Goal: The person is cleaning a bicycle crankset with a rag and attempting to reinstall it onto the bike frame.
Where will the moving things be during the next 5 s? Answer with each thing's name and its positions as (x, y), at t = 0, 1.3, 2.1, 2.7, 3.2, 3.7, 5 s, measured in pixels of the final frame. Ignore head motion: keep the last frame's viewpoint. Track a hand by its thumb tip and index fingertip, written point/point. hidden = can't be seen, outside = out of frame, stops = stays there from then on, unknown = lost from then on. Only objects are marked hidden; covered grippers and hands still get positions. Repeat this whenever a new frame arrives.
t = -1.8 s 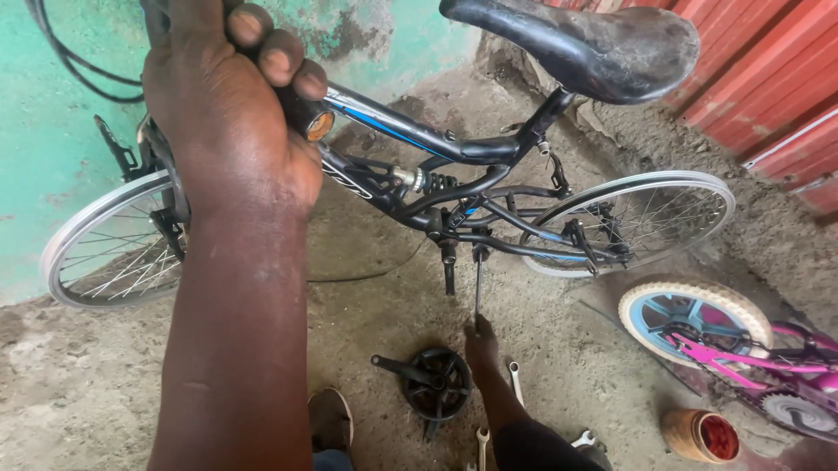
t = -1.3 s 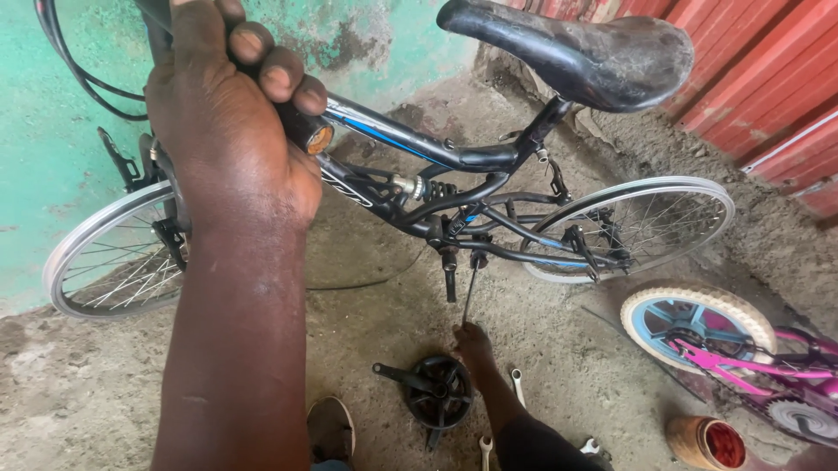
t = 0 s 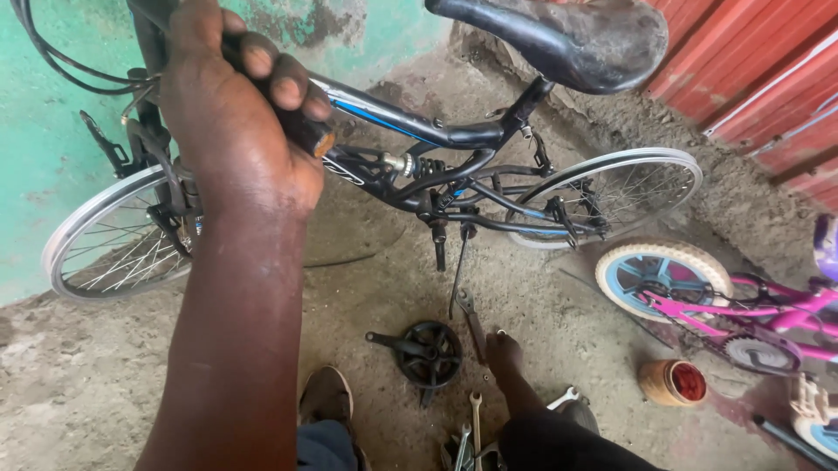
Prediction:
black crankset with chainring and crank arm: (428, 355) (428, 355) (458, 330) (740, 189) (806, 88) outside hidden
black and blue bicycle: (416, 165) (433, 146) stops
left hand: (202, 13)/(225, 32) (417, 286)/(396, 277) (437, 247)/(419, 246) (474, 210)/(477, 229) (476, 206)/(486, 233) (481, 195)/(498, 226) (473, 316)/(431, 319)
right hand: (491, 339)/(486, 344) (434, 378)/(429, 377) (466, 347)/(466, 346) (559, 321)/(538, 322) (582, 298)/(558, 351) (577, 305)/(570, 326) unknown

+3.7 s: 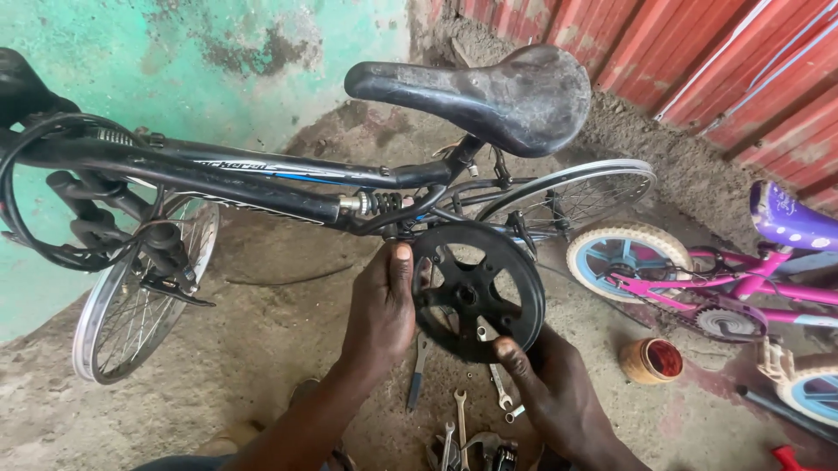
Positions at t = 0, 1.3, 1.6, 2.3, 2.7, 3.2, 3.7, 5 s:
black crankset with chainring and crank arm: (469, 293) hidden (438, 422) (398, 253) (398, 171) (382, 164) (392, 168) (398, 179)
left hand: (403, 251)/(427, 272) (426, 345)/(388, 351) (424, 366)/(402, 358) (371, 267)/(391, 277) (370, 183)/(394, 195) (362, 174)/(382, 195) (369, 182)/(385, 198) (377, 199)/(393, 199)

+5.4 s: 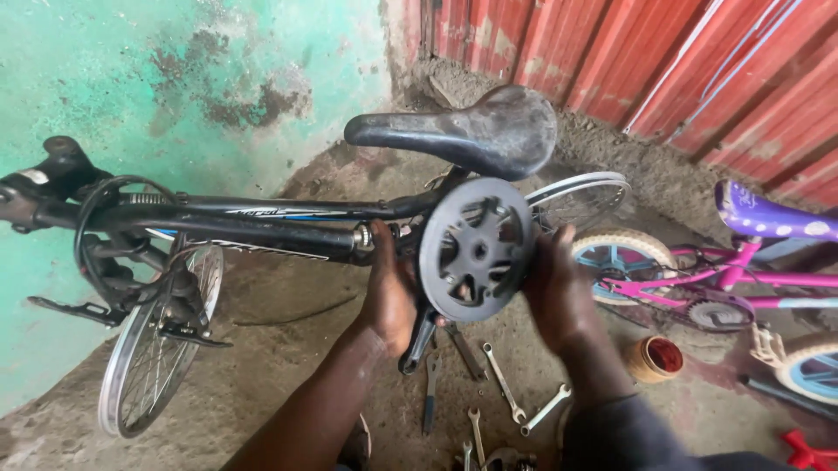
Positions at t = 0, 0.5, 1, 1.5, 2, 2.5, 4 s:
black crankset with chainring and crank arm: (477, 251) (503, 276) (507, 283) (504, 280) (425, 308) (396, 326) (394, 313)
left hand: (369, 227)/(458, 260) (430, 234)/(488, 267) (435, 253)/(475, 244) (428, 251)/(463, 263) (407, 264)/(436, 249) (387, 286)/(415, 266) (411, 306)/(444, 255)
right hand: (552, 245)/(528, 239) (575, 237)/(542, 270) (591, 243)/(550, 270) (579, 264)/(542, 277) (475, 339)/(487, 293) (467, 355)/(501, 290) (423, 456)/(418, 368)

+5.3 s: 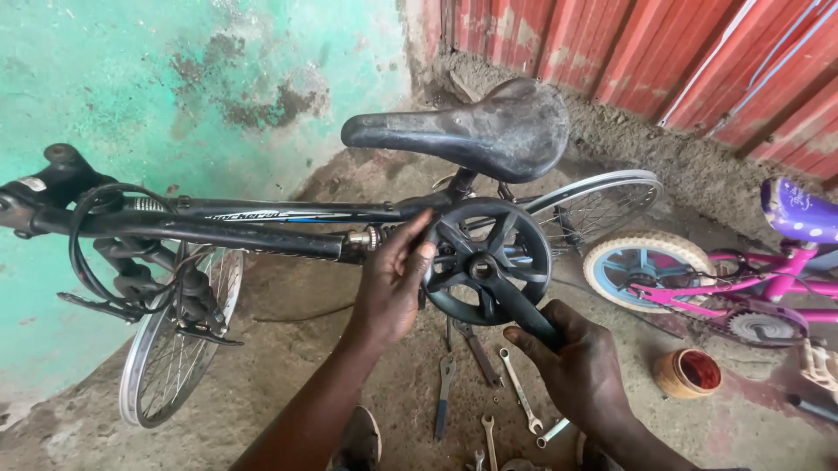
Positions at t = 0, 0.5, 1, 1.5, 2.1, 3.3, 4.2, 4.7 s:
black crankset with chainring and crank arm: (486, 266) (492, 264) (503, 265) (500, 268) (516, 263) (493, 319) (482, 377) (479, 335)
tan rag: hidden hidden hidden hidden hidden hidden outside (471, 437)
left hand: (429, 248)/(428, 215) (424, 249)/(431, 223) (475, 293)/(463, 220) (472, 286)/(466, 248) (450, 266)/(455, 219) (441, 252)/(452, 264) (499, 370)/(494, 356) (484, 316)/(481, 302)
right hand: (514, 337)/(533, 350) (525, 342)/(532, 334) (562, 305)/(572, 312) (561, 308)/(563, 305) (596, 292)/(595, 284) (572, 314)/(570, 309) (543, 424)/(553, 400) (543, 369)/(550, 371)

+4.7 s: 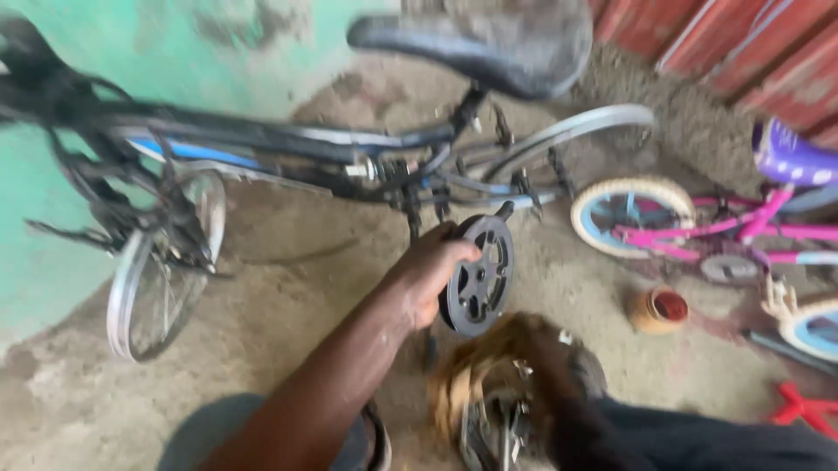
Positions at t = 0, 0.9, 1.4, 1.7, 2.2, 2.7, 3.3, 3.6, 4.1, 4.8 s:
black crankset with chainring and crank arm: (478, 275) (441, 225) (469, 194) (459, 186) (472, 235) (475, 231) (479, 237) (460, 237) (469, 230) (479, 231)
tan rag: (469, 373) (532, 143) (518, 211) (503, 211) (525, 216) (615, 192) (536, 318) (488, 235) (483, 338) (515, 249)
left hand: (483, 253)/(478, 243) (418, 197)/(442, 181) (436, 187)/(475, 180) (417, 185)/(465, 172) (438, 205)/(465, 180) (409, 199)/(443, 173) (451, 219)/(465, 169) (420, 209)/(440, 165) (444, 206)/(453, 164) (456, 213)/(465, 173)
right hand: (534, 313)/(541, 315) (438, 294)/(451, 212) (432, 308)/(433, 275) (440, 304)/(449, 281) (492, 289)/(465, 263) (589, 216)/(598, 217) (501, 279)/(510, 268) (498, 287)/(485, 276) (486, 293)/(471, 293) (484, 301)/(472, 294)

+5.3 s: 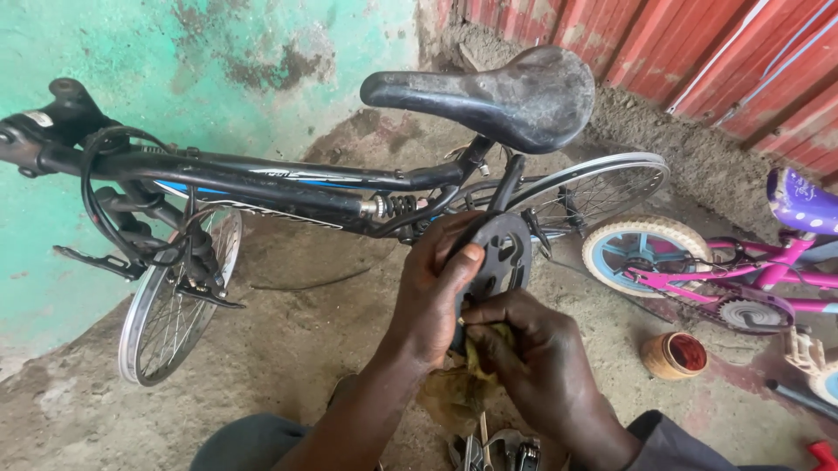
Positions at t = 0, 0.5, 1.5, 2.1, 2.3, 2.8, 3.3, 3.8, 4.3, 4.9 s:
black crankset with chainring and crank arm: (494, 270) (488, 275) (494, 294) (503, 304) (508, 291) (506, 311) (504, 304) (501, 303) (502, 306) (519, 312)
tan rag: (469, 373) (491, 373) (527, 277) (541, 342) (531, 336) (555, 363) (562, 274) (551, 334) (565, 315) (537, 338)
left hand: (477, 256)/(486, 219) (473, 258)/(476, 230) (463, 258)/(472, 235) (495, 271)/(498, 247) (518, 290)/(513, 259) (497, 302)/(494, 268) (459, 291)/(474, 267) (474, 285)/(474, 268) (476, 282)/(472, 269) (520, 276)/(497, 238)
right hand: (477, 341)/(469, 327) (485, 343)/(469, 335) (529, 265)/(524, 253) (520, 258)/(537, 265) (529, 267)/(543, 279) (551, 283)/(563, 284) (558, 251)/(560, 255) (535, 257)/(542, 260) (542, 278)/(542, 274) (526, 277)/(533, 275)

